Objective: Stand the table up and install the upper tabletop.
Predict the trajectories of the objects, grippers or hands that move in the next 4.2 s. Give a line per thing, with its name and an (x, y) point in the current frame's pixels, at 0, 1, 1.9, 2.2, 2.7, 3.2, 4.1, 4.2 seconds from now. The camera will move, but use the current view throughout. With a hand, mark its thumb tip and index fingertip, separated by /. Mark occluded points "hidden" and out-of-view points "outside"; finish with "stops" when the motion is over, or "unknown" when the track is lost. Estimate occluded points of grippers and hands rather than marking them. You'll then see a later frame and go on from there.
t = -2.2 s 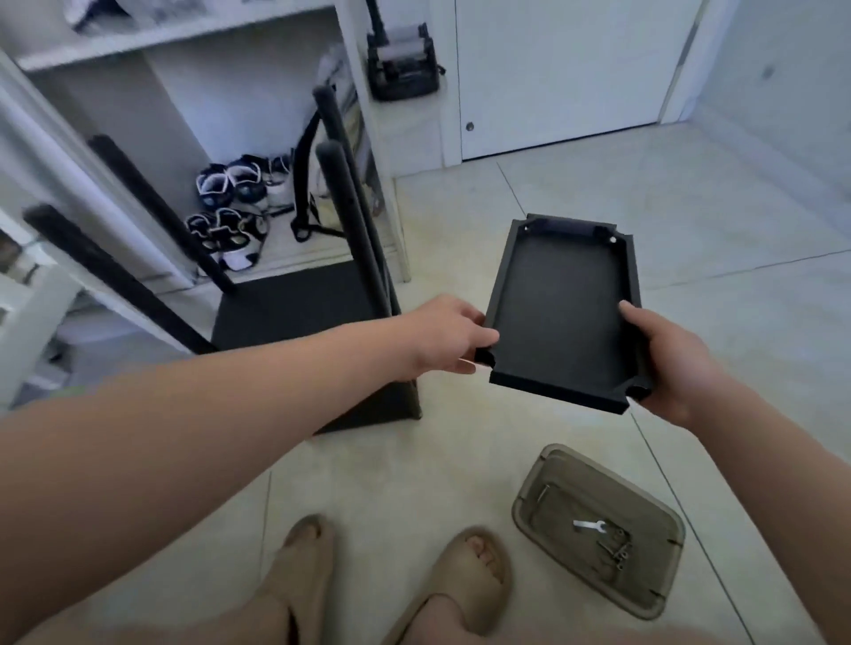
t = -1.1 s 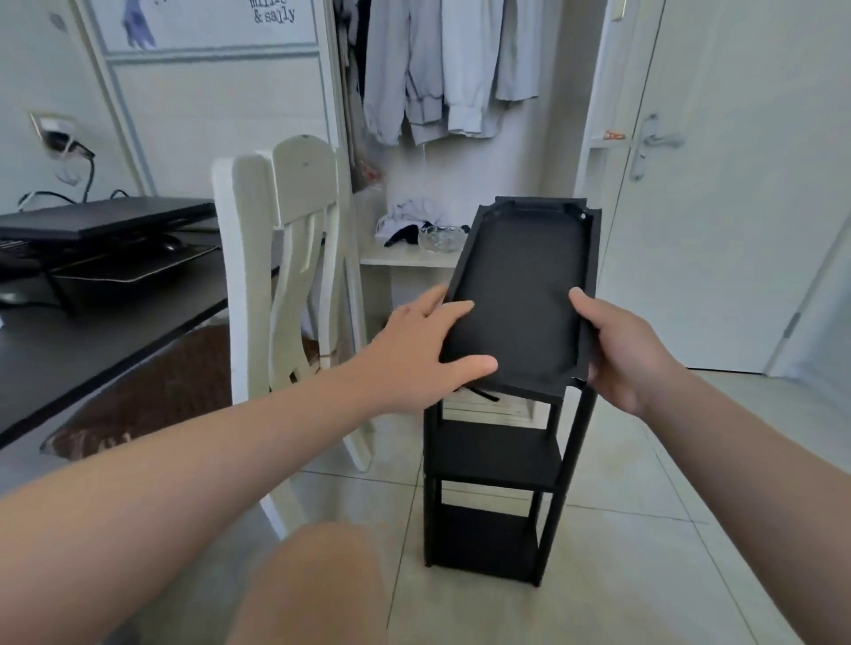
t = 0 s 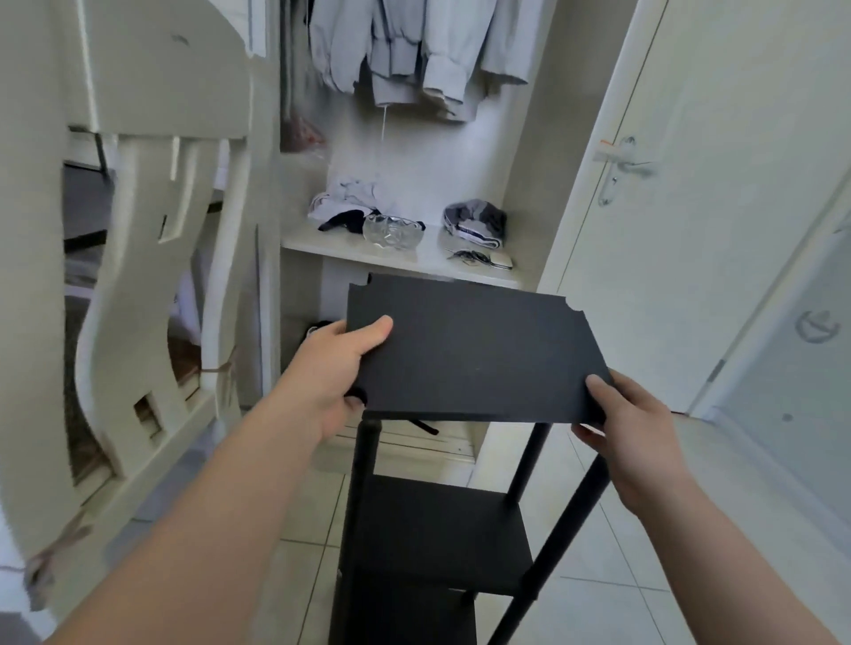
black tabletop panel: (476, 352) (489, 399) (489, 411) (488, 409) (487, 412) (492, 415) stops
left hand: (392, 322)/(394, 324) (395, 381)/(396, 367) (392, 386)/(391, 392) stops
right hand: (590, 377)/(580, 367) (605, 427)/(590, 414) (606, 426)/(607, 440) (603, 428)/(605, 439) (599, 421)/(591, 433) (604, 429)/(597, 435) (608, 440)/(619, 451) (610, 442)/(619, 453)

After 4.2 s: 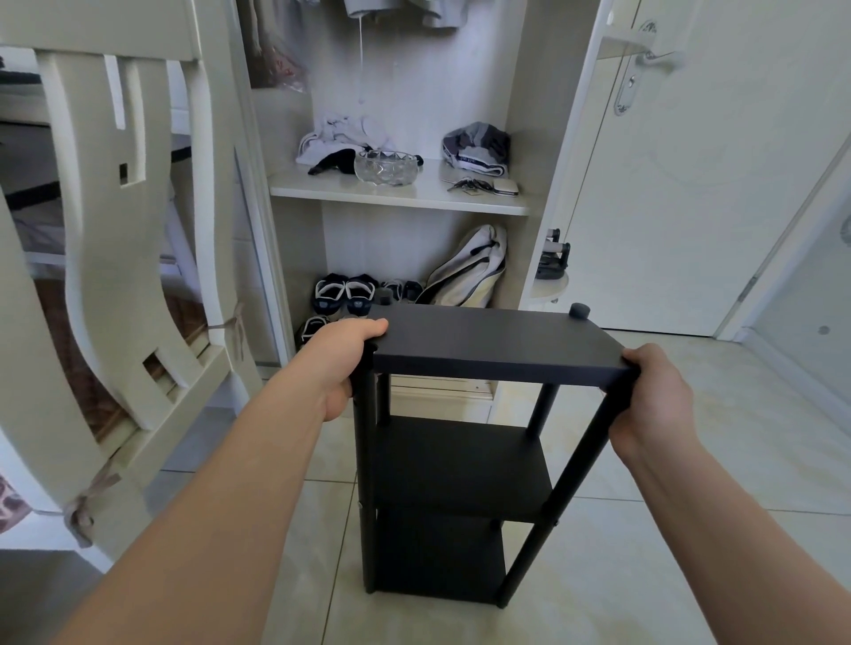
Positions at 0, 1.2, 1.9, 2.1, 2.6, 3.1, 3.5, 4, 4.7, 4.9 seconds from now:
black table frame with shelves: (460, 467) (460, 467) (460, 467) (460, 467) (460, 467) (460, 467) (460, 467) (462, 474) (479, 502) (473, 513)
left hand: (386, 322)/(390, 329) (382, 316)/(390, 322) (379, 320)/(384, 327) (383, 318)/(388, 328) (382, 328)/(392, 332) (377, 321)/(382, 333) (380, 318)/(385, 333) (380, 320)/(386, 339) (399, 325)/(370, 330) (430, 355)/(392, 367)
right hand: (621, 356)/(632, 366) (627, 343)/(625, 347) (611, 340)/(617, 354) (607, 354)/(611, 363) (602, 353)/(607, 367) (600, 356)/(605, 365) (606, 356)/(608, 365) (605, 364)/(607, 370) (613, 408)/(620, 426) (609, 420)/(613, 447)

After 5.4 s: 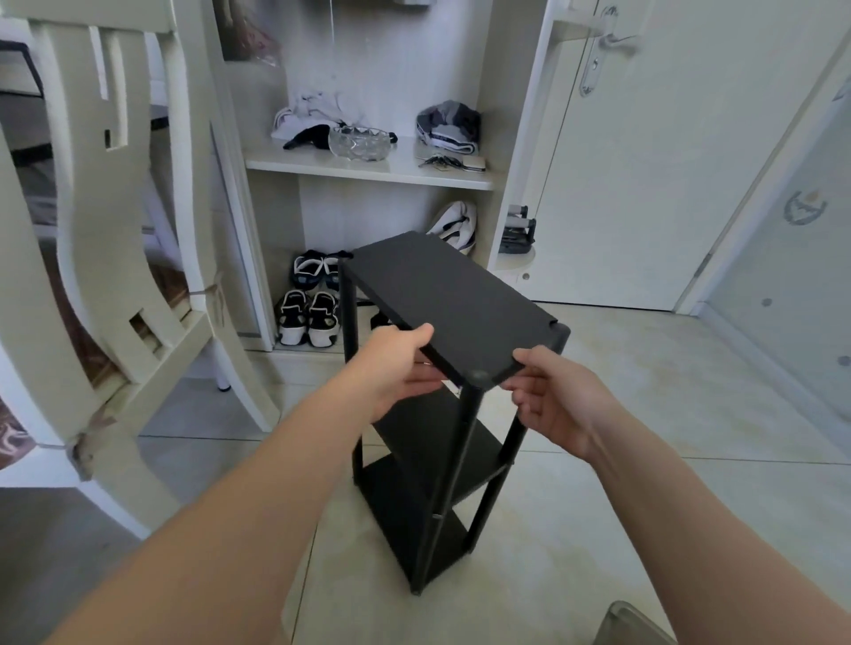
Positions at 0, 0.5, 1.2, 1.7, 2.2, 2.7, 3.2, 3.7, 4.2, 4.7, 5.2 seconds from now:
black tabletop panel: (449, 303) (432, 297) (424, 295) (431, 298) (433, 298) (435, 292) (429, 290) (420, 296) stops
black table frame with shelves: (436, 442) (421, 439) (411, 436) (413, 439) (412, 442) (414, 423) (414, 421) (396, 427) (396, 427) (395, 429) (410, 441)
left hand: (428, 328)/(436, 332) (416, 329)/(421, 352) (392, 326)/(402, 340) (395, 329)/(404, 343) (414, 375)/(384, 357) (395, 328)/(382, 345) (371, 319)/(376, 335) (325, 304)/(332, 315) (320, 298)/(330, 304) (329, 296)/(272, 307) (411, 302)/(396, 318)
right hand: (509, 356)/(510, 377) (522, 313)/(502, 332) (500, 322)/(493, 340) (503, 327)/(488, 340) (497, 332)/(493, 343) (480, 313)/(470, 336) (456, 318)/(450, 341) (517, 300)/(507, 321) (516, 309)/(511, 315) (513, 317)/(510, 325) (495, 335)/(492, 348)

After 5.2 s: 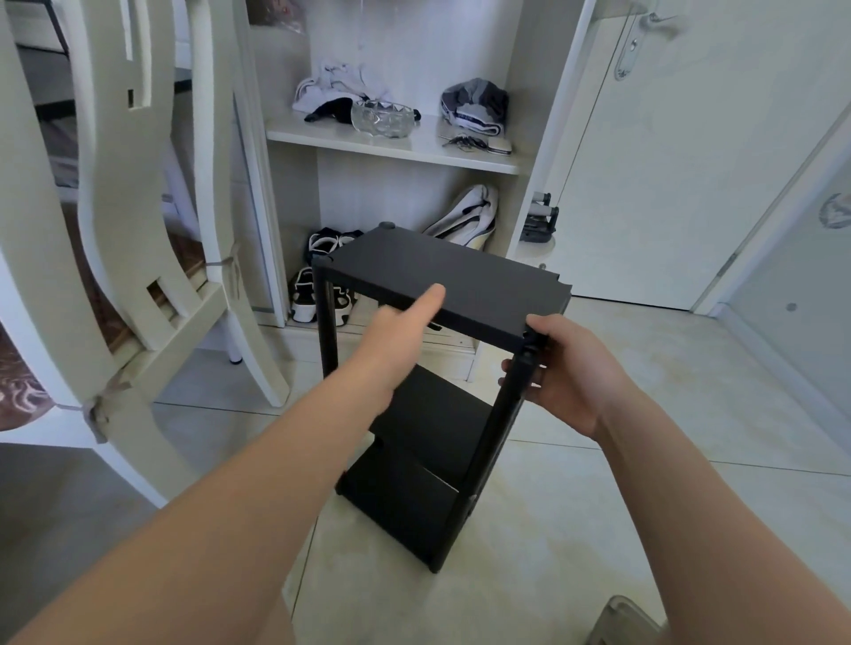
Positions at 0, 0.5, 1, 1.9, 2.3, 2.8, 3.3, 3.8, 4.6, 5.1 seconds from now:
black tabletop panel: (441, 279) (425, 273) (415, 271) (415, 272) (417, 277) (417, 282) (417, 284) (416, 297) stops
black table frame with shelves: (425, 426) (410, 427) (403, 428) (405, 427) (408, 427) (407, 428) (409, 426) (409, 432) stops
left hand: (436, 283)/(417, 300) (423, 298)/(432, 322) (428, 306)/(426, 322) (418, 305)/(430, 323) (420, 315)/(434, 320) (411, 312)/(422, 311) (383, 291)/(394, 287) (385, 308)/(400, 305) (384, 315)/(399, 312) (386, 307)/(405, 313)
right hand: (520, 323)/(516, 336) (568, 290)/(572, 307) (494, 287)/(497, 299) (498, 287)/(502, 305) (500, 299)/(505, 310) (501, 304)/(497, 308) (503, 306)/(499, 314) (499, 318)/(503, 327) (498, 320)/(507, 334) (499, 312)/(501, 328)

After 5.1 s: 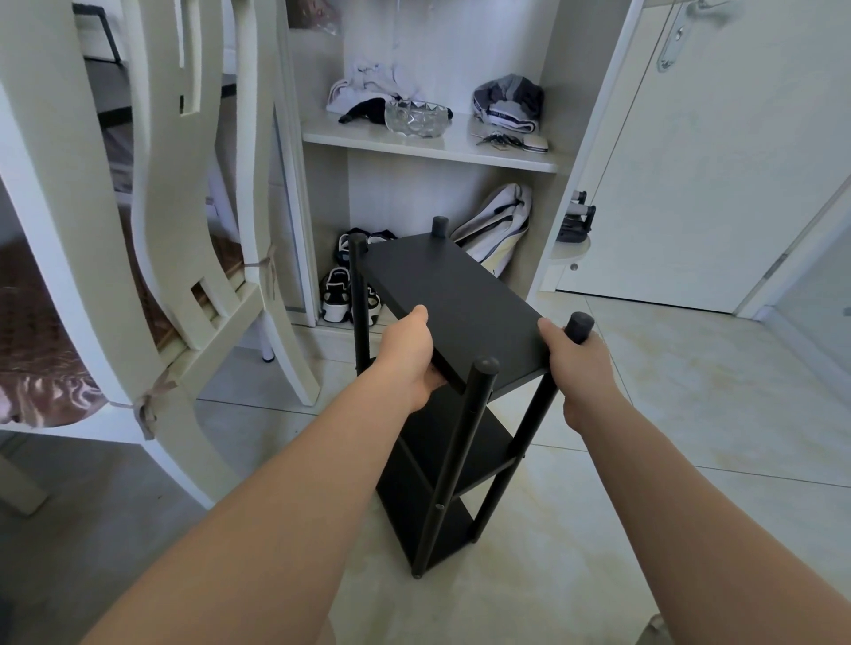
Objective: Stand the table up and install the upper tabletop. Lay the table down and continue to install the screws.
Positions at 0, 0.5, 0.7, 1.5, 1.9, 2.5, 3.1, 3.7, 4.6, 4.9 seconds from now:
black tabletop panel: (455, 306) (477, 313) (487, 322) (493, 316) (492, 316) (491, 318) (534, 293) (631, 420) (575, 454) (548, 452)
black table frame with shelves: (448, 443) (460, 437) (464, 434) (461, 421) (461, 422) (462, 420) (484, 407) (480, 427) (450, 447) (423, 439)
left hand: (427, 311)/(446, 317) (484, 337)/(484, 348) (458, 315)/(445, 365) (394, 299)/(392, 307) (395, 305)/(394, 311) (426, 317)/(395, 301) (432, 354)/(427, 373) (555, 401)/(546, 398) (543, 476)/(524, 462) (505, 469)/(493, 462)
right hand: (544, 318)/(545, 334) (575, 343)/(571, 336) (604, 336)/(591, 343) (572, 354)/(592, 330) (576, 354)/(593, 331) (593, 343)/(608, 326) (574, 359)/(574, 319) (693, 455)/(694, 418) (620, 484)/(614, 470) (587, 474)/(583, 468)

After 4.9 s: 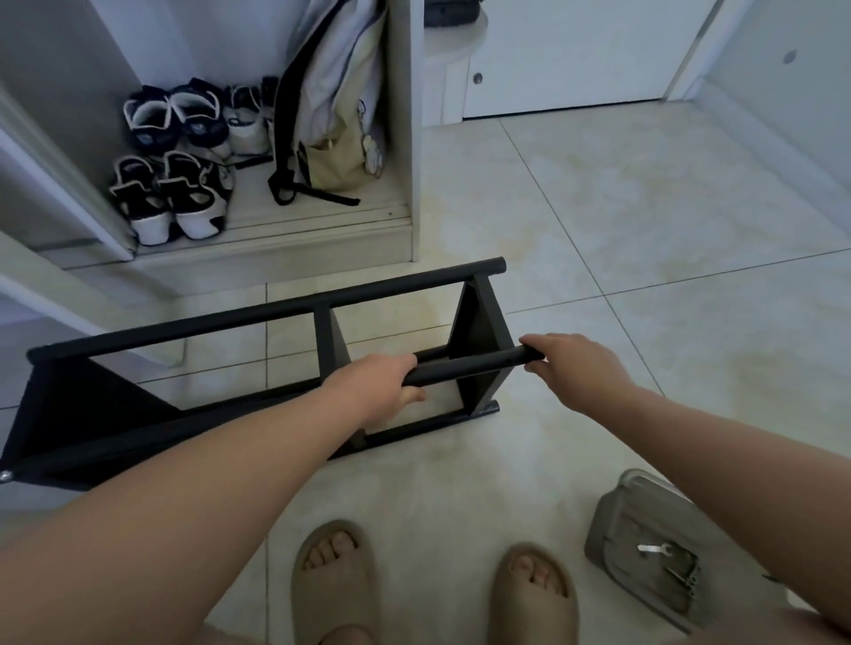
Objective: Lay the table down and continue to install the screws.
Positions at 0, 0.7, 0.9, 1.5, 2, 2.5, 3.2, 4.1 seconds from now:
black table frame with shelves: (332, 362) (328, 371) (328, 371) (328, 371) (328, 371) (328, 371) (330, 351) (316, 332)
silver screw: hidden hidden hidden hidden hidden (675, 509) hidden (509, 380)
left hand: (426, 388)/(409, 383) (542, 428)/(538, 408) (577, 476)/(579, 455) (600, 563)/(617, 547) (607, 566)/(611, 550) (584, 477)/(601, 457) (436, 361)/(434, 342) (502, 353)/(482, 370)
right hand: (531, 357)/(526, 350) (660, 480)/(639, 428) (694, 522)/(670, 474) (693, 580)/(677, 570) (688, 568)/(682, 564) (697, 511)/(670, 511) (538, 374)/(540, 362) (514, 388)/(528, 387)

